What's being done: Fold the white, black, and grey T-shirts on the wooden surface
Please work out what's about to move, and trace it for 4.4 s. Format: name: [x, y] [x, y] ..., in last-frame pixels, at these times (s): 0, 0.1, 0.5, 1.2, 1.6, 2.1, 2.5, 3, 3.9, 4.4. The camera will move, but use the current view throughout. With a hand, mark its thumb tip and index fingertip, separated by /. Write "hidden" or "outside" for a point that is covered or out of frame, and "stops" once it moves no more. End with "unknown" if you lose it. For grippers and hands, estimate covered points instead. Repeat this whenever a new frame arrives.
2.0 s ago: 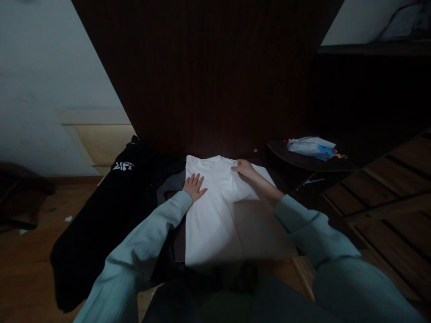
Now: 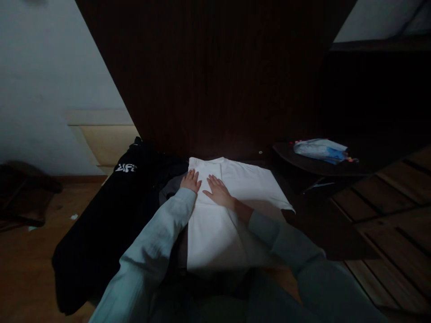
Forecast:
white T-shirt: [232, 218] [232, 218] [235, 216] [237, 216] [218, 218] [216, 222] [218, 220] [224, 226] [218, 225] [215, 220]
left hand: [201, 180]/[200, 172] [200, 181]/[197, 172] [219, 190]/[216, 178] [227, 190]/[222, 179] [169, 165]/[193, 170] [185, 172]/[185, 175] [197, 145]/[197, 148] unknown
right hand: [204, 191]/[207, 180] [211, 189]/[214, 177] [297, 205]/[296, 208] [291, 186]/[297, 185] [188, 182]/[184, 180] [190, 213]/[191, 206] [255, 262]/[257, 258] [294, 291]/[287, 283] [229, 219]/[228, 221] [215, 167]/[213, 163]

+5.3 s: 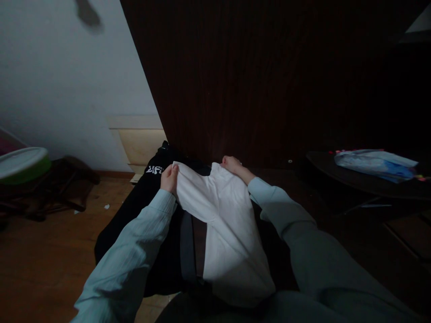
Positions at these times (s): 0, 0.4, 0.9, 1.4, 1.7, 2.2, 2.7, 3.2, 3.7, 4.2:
white T-shirt: [230, 229] [230, 229] [229, 226] [228, 228] [229, 228] [233, 232] [235, 232] [231, 228] [234, 221] [253, 226]
left hand: [179, 165]/[178, 171] [178, 165]/[179, 169] [177, 166]/[180, 169] [181, 179]/[178, 185] [184, 186]/[182, 187] [244, 224]/[242, 205] [241, 220]/[241, 218] [212, 190]/[208, 187] [223, 177]/[221, 173] [236, 226]/[228, 222]
right hand: [220, 169]/[220, 168] [221, 176]/[221, 173] [225, 167]/[228, 165] [210, 209]/[208, 195] [211, 207]/[208, 195] [242, 173]/[238, 179] [243, 180]/[243, 180] [240, 180]/[244, 179] [240, 172]/[238, 164] [273, 181]/[274, 176]

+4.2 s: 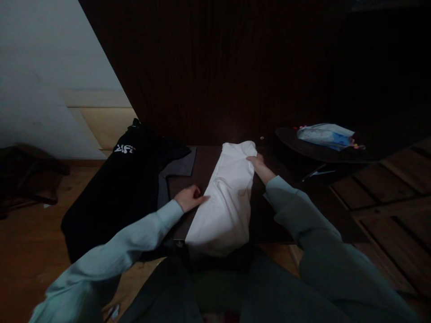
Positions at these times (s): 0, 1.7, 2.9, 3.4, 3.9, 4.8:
white T-shirt: [226, 199] [241, 187] [236, 185] [232, 185] [225, 189] [233, 194]
left hand: [207, 199]/[201, 197] [176, 171]/[178, 165] [210, 175]/[209, 166] [169, 185]/[163, 184] [167, 245]/[175, 248] [175, 208]/[176, 204]

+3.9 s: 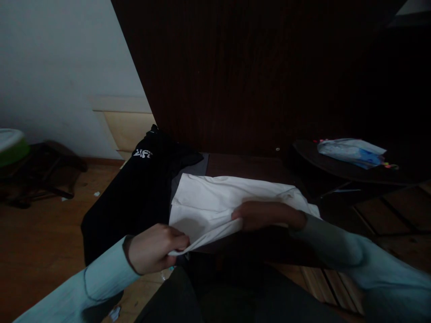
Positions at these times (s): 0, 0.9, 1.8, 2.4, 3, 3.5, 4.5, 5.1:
white T-shirt: [236, 201] [244, 206] [238, 201] [241, 204] [242, 205] [244, 206] [244, 209] [246, 210]
left hand: [171, 255]/[179, 259] [182, 215]/[183, 211] [171, 286]/[196, 232] [180, 190]/[178, 195] [182, 180]/[179, 170] [174, 221]/[169, 213] [224, 203]/[221, 190] [206, 234]/[204, 231]
right hand: [245, 229]/[237, 228] [217, 241]/[216, 241] [213, 232]/[219, 232] [231, 187]/[231, 187] [239, 187]/[238, 187] [247, 203]/[245, 200] [248, 209]/[248, 196] [231, 242]/[225, 227]

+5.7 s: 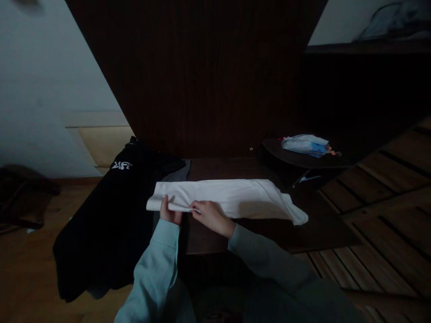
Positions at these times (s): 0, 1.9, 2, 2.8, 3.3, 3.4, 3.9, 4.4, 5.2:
white T-shirt: [226, 199] [199, 207] [202, 208] [197, 208] [200, 210] [199, 210] [174, 209] [170, 205] [167, 210]
right hand: [192, 211]/[190, 211] [290, 209]/[292, 205] [292, 207]/[295, 202] [272, 192]/[275, 187] [296, 215]/[297, 213] [296, 212]/[297, 210] [206, 184]/[205, 179] [162, 223]/[158, 213] [176, 220]/[175, 214]

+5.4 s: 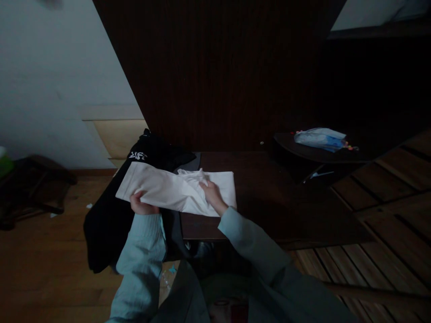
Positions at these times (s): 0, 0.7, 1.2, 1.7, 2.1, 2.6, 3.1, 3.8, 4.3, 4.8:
white T-shirt: [181, 191] [207, 194] [204, 196] [205, 195] [240, 197] [239, 199] [235, 199] [239, 200] [242, 201] [217, 205]
left hand: [140, 192]/[140, 190] [138, 194]/[136, 192] [140, 193]/[138, 193] [143, 189]/[144, 189] [228, 218]/[233, 200] [218, 203]/[222, 190] [228, 215]/[230, 196] [231, 222]/[233, 203] [196, 208]/[186, 193] unknown
right hand: [200, 183]/[198, 182] [306, 196]/[314, 191] [251, 182]/[250, 181] [290, 210]/[284, 207] [271, 211]/[266, 207] [277, 197]/[283, 202] [283, 193]/[287, 194] [234, 197]/[232, 190] [229, 209]/[225, 202] [273, 221]/[267, 215]

